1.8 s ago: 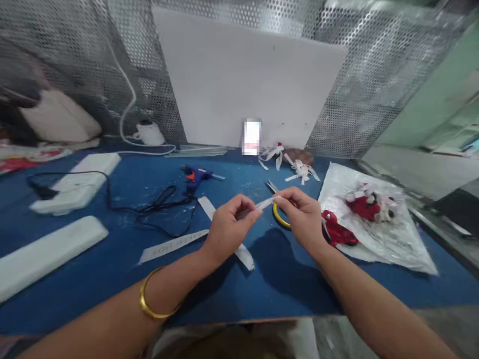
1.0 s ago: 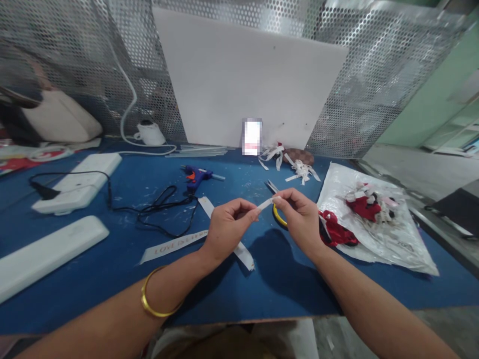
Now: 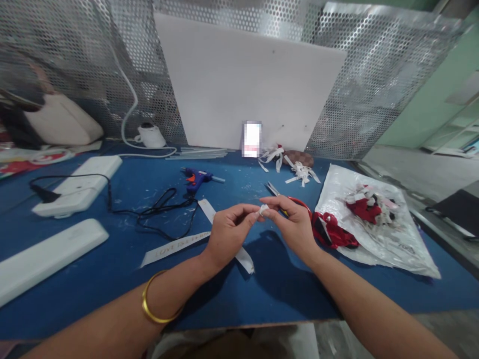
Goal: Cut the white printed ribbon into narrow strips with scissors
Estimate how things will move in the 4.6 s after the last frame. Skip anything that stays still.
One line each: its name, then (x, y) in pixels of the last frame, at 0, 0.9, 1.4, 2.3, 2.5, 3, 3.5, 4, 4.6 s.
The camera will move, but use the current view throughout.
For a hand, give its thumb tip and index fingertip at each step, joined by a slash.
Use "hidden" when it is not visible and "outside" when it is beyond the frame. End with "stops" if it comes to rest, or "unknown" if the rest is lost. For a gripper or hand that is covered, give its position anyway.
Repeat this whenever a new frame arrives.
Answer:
left hand: (261, 213)/(264, 215) (264, 216)/(253, 215) (258, 210)/(253, 206) (259, 209)/(257, 214) (260, 211)/(261, 215) (260, 215)/(267, 216) (256, 208)/(253, 209) (258, 210)/(249, 212) (256, 208)/(254, 214)
right hand: (264, 209)/(261, 202) (280, 199)/(279, 202) (279, 201)/(278, 204) (259, 216)/(259, 219) (261, 215)/(261, 216) (262, 213)/(260, 210) (276, 201)/(278, 206) (276, 203)/(277, 207) (262, 218)/(265, 221)

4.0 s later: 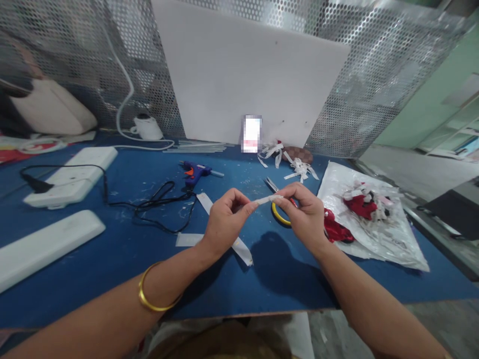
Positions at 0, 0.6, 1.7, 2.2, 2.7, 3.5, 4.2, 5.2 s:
left hand: (258, 204)/(248, 206) (255, 202)/(253, 208) (260, 207)/(264, 211) (254, 202)/(257, 198) (258, 204)/(249, 210) (257, 205)/(257, 209) (259, 209)/(265, 207) (258, 204)/(251, 210)
right hand: (276, 197)/(276, 201) (262, 212)/(264, 215) (264, 206)/(262, 205) (275, 197)/(275, 198) (274, 199)/(274, 199) (261, 212)/(262, 214) (265, 206)/(263, 194) (275, 197)/(274, 199)

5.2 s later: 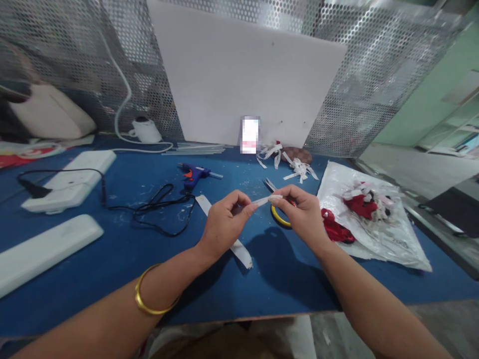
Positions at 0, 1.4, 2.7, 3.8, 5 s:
left hand: (256, 206)/(249, 211) (256, 207)/(260, 209) (258, 207)/(251, 213) (258, 207)/(259, 211) (252, 200)/(258, 203)
right hand: (274, 198)/(272, 200) (261, 209)/(264, 201) (273, 199)/(277, 201) (259, 213)/(260, 215) (265, 205)/(267, 207)

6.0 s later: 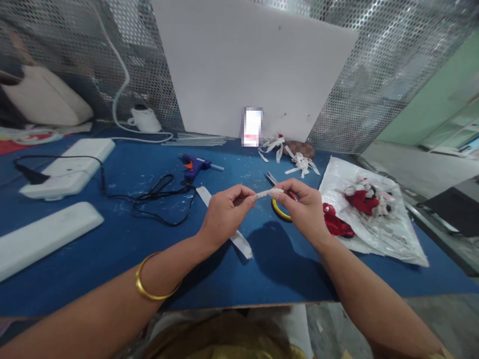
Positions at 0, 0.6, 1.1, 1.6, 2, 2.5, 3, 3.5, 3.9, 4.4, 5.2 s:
left hand: (256, 197)/(256, 201) (259, 199)/(261, 202) (259, 201)/(264, 203) (268, 206)/(258, 190) (263, 207)/(258, 198) (258, 198)/(253, 201) (254, 197)/(254, 199) (259, 200)/(259, 200) (259, 201)/(259, 200) (259, 201)/(263, 202) (259, 197)/(256, 197)
right hand: (273, 193)/(274, 195) (262, 202)/(263, 204) (263, 201)/(262, 204) (276, 191)/(277, 194) (270, 196)/(273, 197) (274, 193)/(275, 196) (266, 199)/(269, 201) (262, 202)/(264, 204) (264, 201)/(265, 202) (264, 201)/(266, 201) (268, 196)/(271, 198)

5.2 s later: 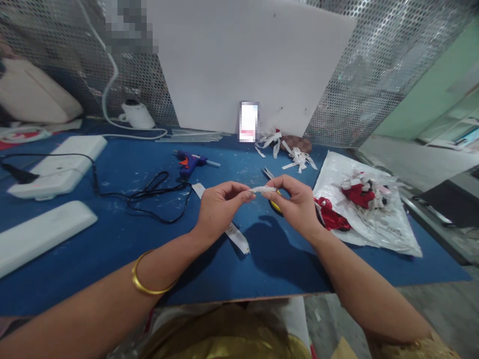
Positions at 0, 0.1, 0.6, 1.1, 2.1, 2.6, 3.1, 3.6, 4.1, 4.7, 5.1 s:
white printed ribbon: (263, 189) (259, 199) (259, 196) (258, 197) (246, 193) (249, 197) stops
left hand: (255, 192)/(252, 192) (253, 191)/(250, 192) (255, 194)/(257, 192) (255, 196)/(259, 196) (248, 190)/(243, 196) (249, 194)/(242, 204) (249, 196)/(243, 209) stops
right hand: (264, 192)/(267, 193) (258, 199)/(260, 200) (257, 197)/(259, 198) (257, 196)/(256, 198) (246, 191)/(241, 196) (250, 196)/(248, 202) (250, 195)/(248, 201) (248, 195)/(246, 204) (247, 195)/(243, 200) (248, 194)/(245, 200) (250, 194)/(249, 202)

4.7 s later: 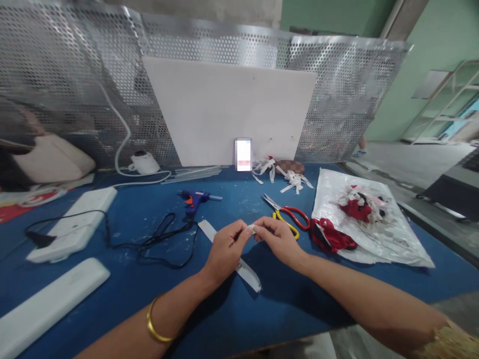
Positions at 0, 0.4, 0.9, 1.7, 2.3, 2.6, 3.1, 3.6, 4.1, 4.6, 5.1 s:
left hand: (251, 229)/(247, 243) (252, 229)/(249, 243) (251, 228)/(248, 242) (251, 231)/(248, 246) (251, 232)/(249, 245) (253, 229)/(249, 241) (253, 230)/(246, 244) (252, 232)/(247, 245) (253, 226)/(250, 241) (255, 226)/(251, 240) (255, 229)/(256, 225)

